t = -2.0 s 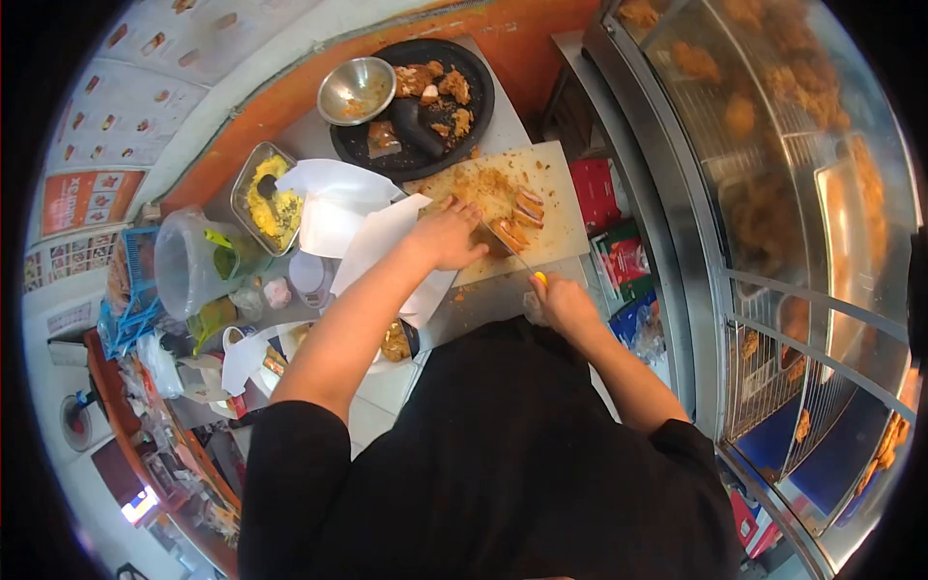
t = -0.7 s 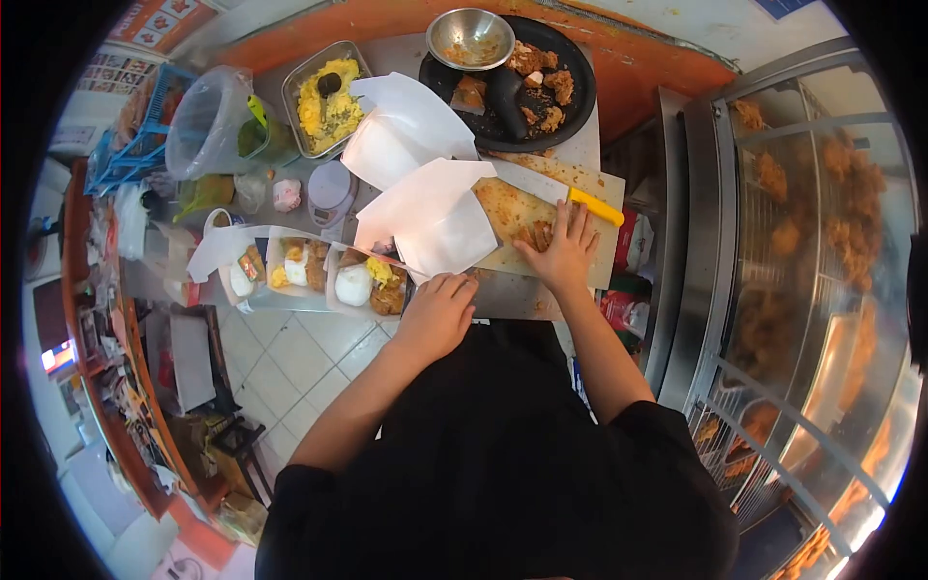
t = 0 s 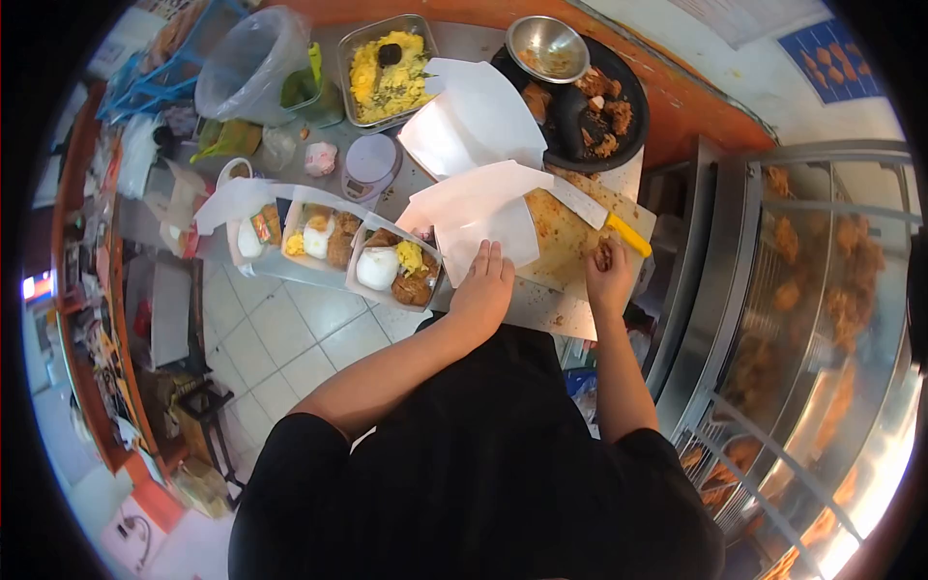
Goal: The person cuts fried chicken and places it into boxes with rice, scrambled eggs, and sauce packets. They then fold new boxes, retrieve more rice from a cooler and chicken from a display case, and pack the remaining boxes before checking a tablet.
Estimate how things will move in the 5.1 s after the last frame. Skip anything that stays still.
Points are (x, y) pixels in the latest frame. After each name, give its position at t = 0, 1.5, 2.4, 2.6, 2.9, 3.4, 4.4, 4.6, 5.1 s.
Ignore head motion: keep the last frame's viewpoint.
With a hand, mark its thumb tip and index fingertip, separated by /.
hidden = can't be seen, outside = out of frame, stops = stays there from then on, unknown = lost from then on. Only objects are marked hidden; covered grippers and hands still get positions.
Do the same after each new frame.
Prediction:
sliced fried chicken: (600, 255) (548, 261) stops
paper meal box with sliced chicken: (483, 228) (552, 231) stops
wrapped white rice ball: hidden hidden (690, 516) (693, 533) outside (506, 421) hidden hidden hidden
long black spoon: hidden hidden hidden hidden hidden hidden hidden (291, 56) (253, 61)
left hand: (501, 279)/(504, 258) (665, 211)/(662, 202) (538, 475)/(534, 468) (530, 473)/(527, 465) (468, 439)/(467, 430) (318, 416)/(316, 413) (187, 311)/(192, 320) (144, 192)/(147, 180) (193, 118)/(213, 109)
right hand: (593, 255)/(601, 239) (431, 556)/(432, 560) (686, 523)/(702, 523) (697, 548)/(704, 543) outside (496, 454)/(504, 423) (245, 64)/(255, 61) (283, 62)/(290, 59) (288, 82)/(297, 74)

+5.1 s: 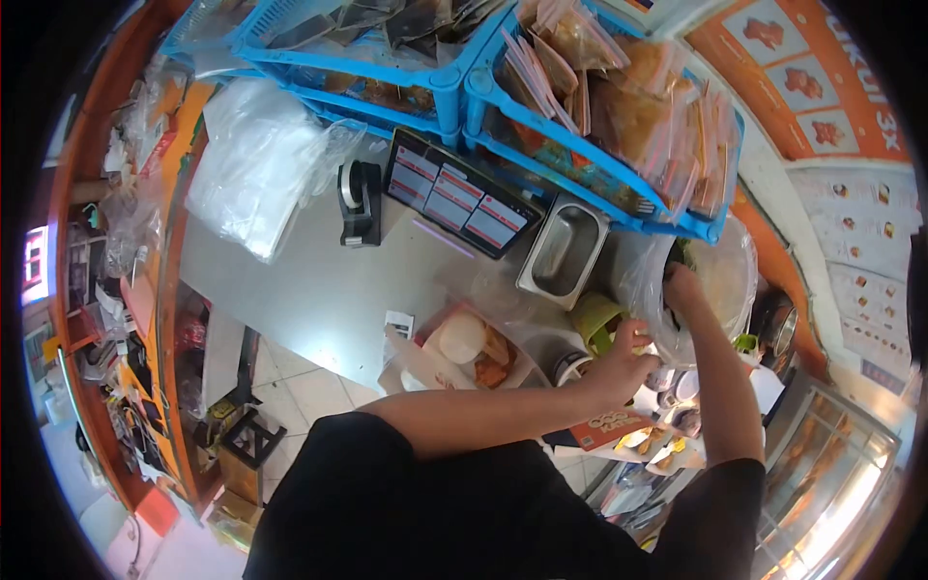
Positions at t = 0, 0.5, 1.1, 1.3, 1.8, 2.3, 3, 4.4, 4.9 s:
long black spoon: (677, 255) (689, 264) (705, 277) (730, 359) (711, 444) (702, 397) (647, 239) stops
left hand: (654, 354)/(645, 322) (652, 363)/(649, 326) (656, 370)/(660, 353) (678, 410)/(688, 394) (600, 447)/(601, 424) (536, 449)/(537, 434) (539, 445)/(546, 412) (542, 446)/(551, 411) (707, 441)/(716, 426)
right hand: (662, 277)/(667, 266) (662, 308)/(659, 308) (743, 343)/(732, 333) (758, 434)/(751, 425) (720, 469)/(718, 464) (772, 438)/(775, 425) (718, 303)/(716, 307) (732, 306)/(731, 294) (727, 310)/(731, 296)

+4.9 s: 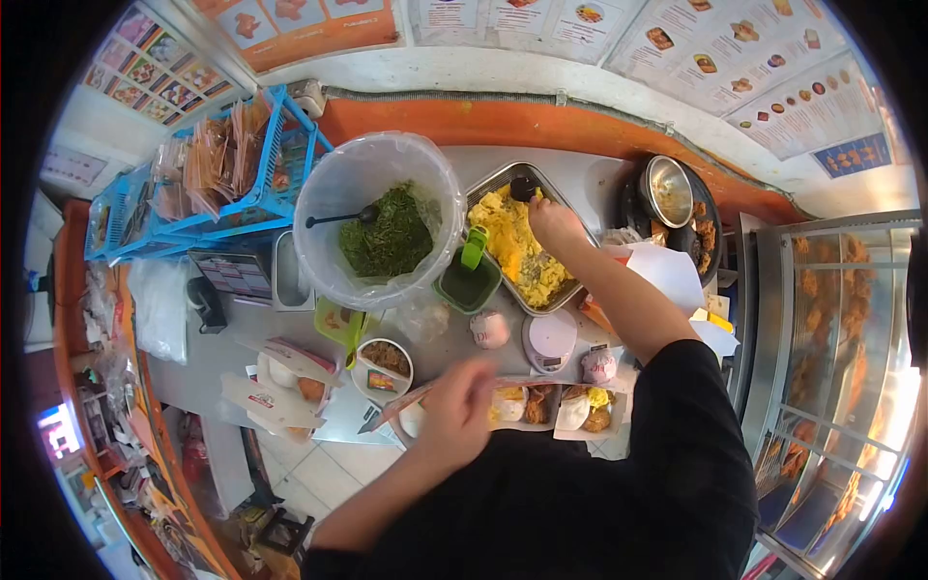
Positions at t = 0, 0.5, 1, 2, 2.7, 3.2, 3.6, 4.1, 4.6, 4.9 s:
black scoop with metal handle: (523, 190) (547, 212) (533, 277) (714, 369) (710, 337) (552, 233) stops
small dark sauce packet: hidden hidden hidden hidden hidden hidden hidden (112, 241) (576, 465) hidden
left hand: (486, 383)/(488, 357) (533, 300)/(514, 285) (517, 285)/(518, 281) (507, 357)/(513, 342) (495, 513)/(495, 505) (264, 498)/(263, 490) (126, 208)/(126, 202) (108, 255)/(113, 247) (213, 335)/(221, 327) (194, 350)/(195, 340)
right hand: (541, 217)/(540, 199) (558, 239)/(559, 234) (545, 293)/(542, 287) (717, 385)/(716, 375) (712, 357)/(709, 348) (576, 258)/(582, 231) (476, 434)/(476, 409) (324, 485)/(333, 463) (584, 469)/(589, 456) (697, 378)/(706, 379)

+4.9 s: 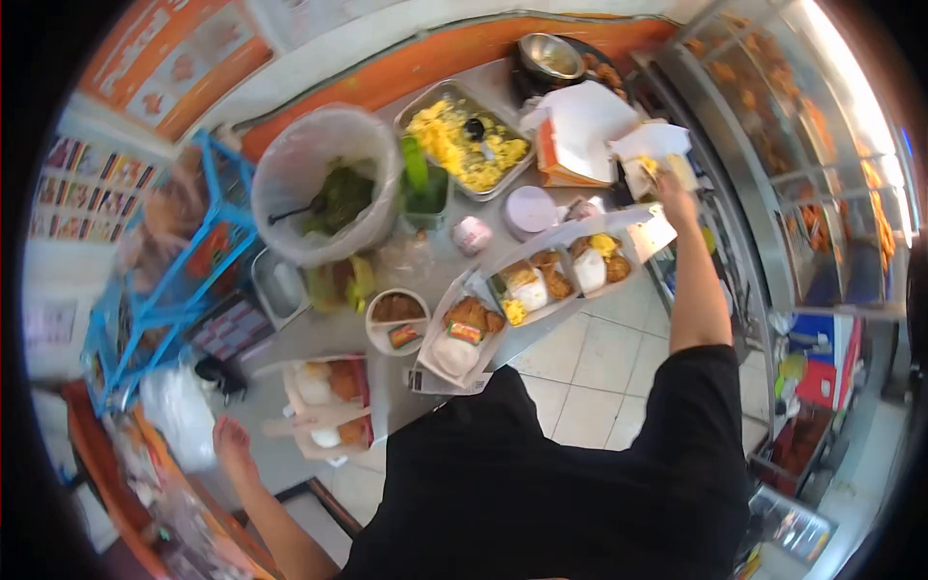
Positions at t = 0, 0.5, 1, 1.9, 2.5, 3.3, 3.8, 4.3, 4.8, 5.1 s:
red meal box with rice and chicken: (334, 434) (334, 434) (334, 434) (334, 434) (334, 434) (334, 434) (334, 434) (334, 434) (333, 426) (296, 451)
paper order receipt: (333, 453) (333, 453) (333, 453) (333, 453) (333, 453) (333, 453) (333, 453) (333, 453) (332, 455) (310, 469)
left hand: (225, 419)/(222, 410) (238, 369)/(238, 364) (218, 343)/(220, 335) (220, 413)/(221, 401) (242, 391)/(242, 386) (231, 353)/(228, 346) (332, 513)/(330, 507) (333, 519)/(330, 515) (324, 463)/(293, 433) (304, 480)/(269, 456)
right hand: (674, 178)/(684, 177) (638, 393)/(639, 388) (561, 505)/(563, 497) (449, 534)/(462, 522) (457, 494)/(464, 483) (491, 500)/(494, 500) (507, 490)/(508, 491) (569, 462)/(575, 448) (362, 410)/(363, 390) (316, 438)/(308, 420)

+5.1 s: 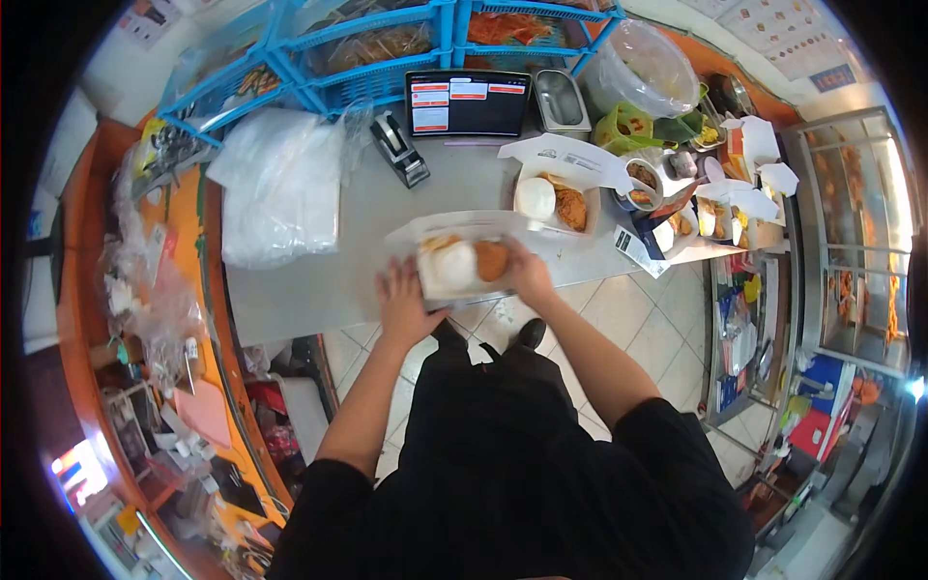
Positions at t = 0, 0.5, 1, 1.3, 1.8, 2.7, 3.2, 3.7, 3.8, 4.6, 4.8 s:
red meal box with rice and chicken: (464, 264) (383, 267) (369, 274) (382, 271) stops
red meal box with rice and chicken: (554, 200) (555, 199) (453, 206) (461, 197) stops
meal box with chicken, rice and sachet: (671, 228) (671, 228) (671, 228) (667, 226) (648, 236) (577, 234) stops
meal box with chicken, rice and egg: (713, 219) (713, 219) (713, 219) (713, 219) (713, 219) (713, 219) (669, 216) (653, 209) stops
meal box with chicken, rice and egg: (741, 228) (741, 228) (741, 228) (741, 228) (741, 228) (741, 228) (711, 223) (696, 214) stops
paper order receipt: (455, 299) (382, 318) stops
paper order receipt: (638, 251) (638, 251) (638, 251) (638, 251) (624, 251) (552, 278) stops
left hand: (447, 307)/(418, 258) (370, 311)/(340, 272) (365, 313)/(338, 271) (474, 313)/(468, 300) (660, 282)/(640, 253) (692, 237)/(680, 235) (646, 226)/(639, 224) (743, 235)/(743, 229) (748, 231)/(749, 225) (707, 259)/(706, 248) (683, 253)/(684, 240)
right hand: (510, 254)/(505, 233) (594, 206)/(607, 195) (514, 209)/(511, 190) (693, 226)/(698, 215) (675, 219)/(676, 213) (764, 239)/(765, 236) (732, 231)/(730, 222) (795, 212)/(796, 211) (791, 208)/(792, 205) (748, 227)/(746, 219) (724, 219)/(719, 220)

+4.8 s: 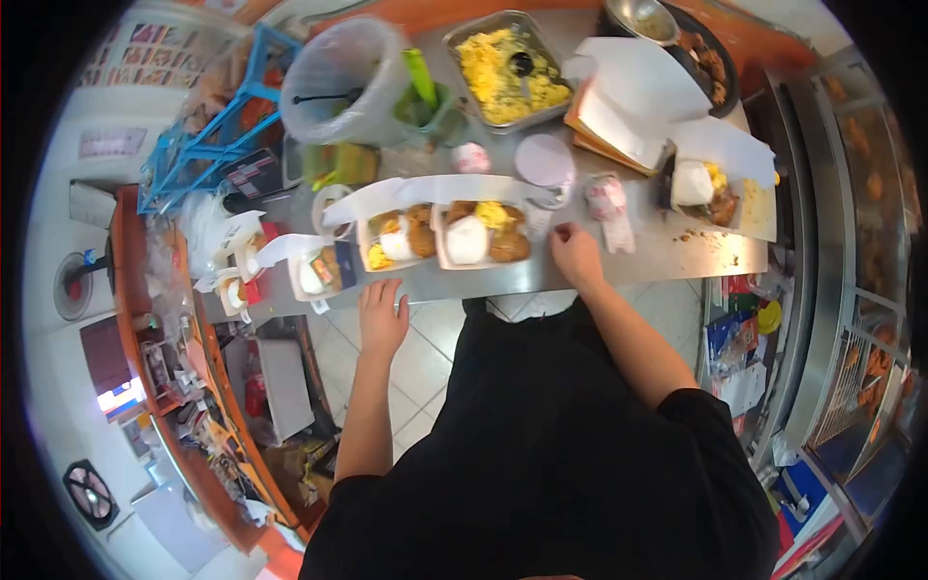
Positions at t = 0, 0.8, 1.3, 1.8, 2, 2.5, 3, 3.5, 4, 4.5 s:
sliced fried chicken: (721, 207) (721, 207) (721, 207) (721, 207) (721, 207) (721, 207) (721, 207) (724, 205) (682, 234) (636, 219)
paper meal box with sliced chicken: (709, 184) (709, 184) (709, 184) (709, 184) (709, 184) (709, 184) (709, 184) (712, 188) (662, 220) (621, 204)
wrapped white rice ball: (692, 183) (692, 183) (692, 183) (692, 183) (692, 183) (692, 183) (692, 183) (694, 184) (641, 223) (596, 205)
paper order receipt: (538, 222) hidden hidden (463, 325) (408, 302) (396, 289) (402, 288) (402, 288) hidden hidden
pink-printed wrapped ball: (606, 197) (606, 197) (606, 197) (606, 197) (606, 197) (606, 197) (606, 197) (619, 190) (504, 150) (515, 157)
left hand: (402, 295)/(399, 279) (359, 320)/(355, 307) (361, 313)/(358, 299) (376, 279)/(381, 270) (377, 272)/(379, 267) (377, 274)/(377, 270) (595, 258)/(600, 232) (624, 206)/(614, 167) (519, 162)/(500, 127) (519, 168)/(508, 128)
right hand: (555, 233)/(562, 233) (542, 179)/(551, 178) (574, 191)/(582, 189) (478, 311)/(481, 297) (428, 315)/(428, 315) (412, 292)/(418, 290) (761, 211)/(763, 213) (743, 191)/(739, 189) (702, 205)/(696, 204) (688, 224)/(687, 218)

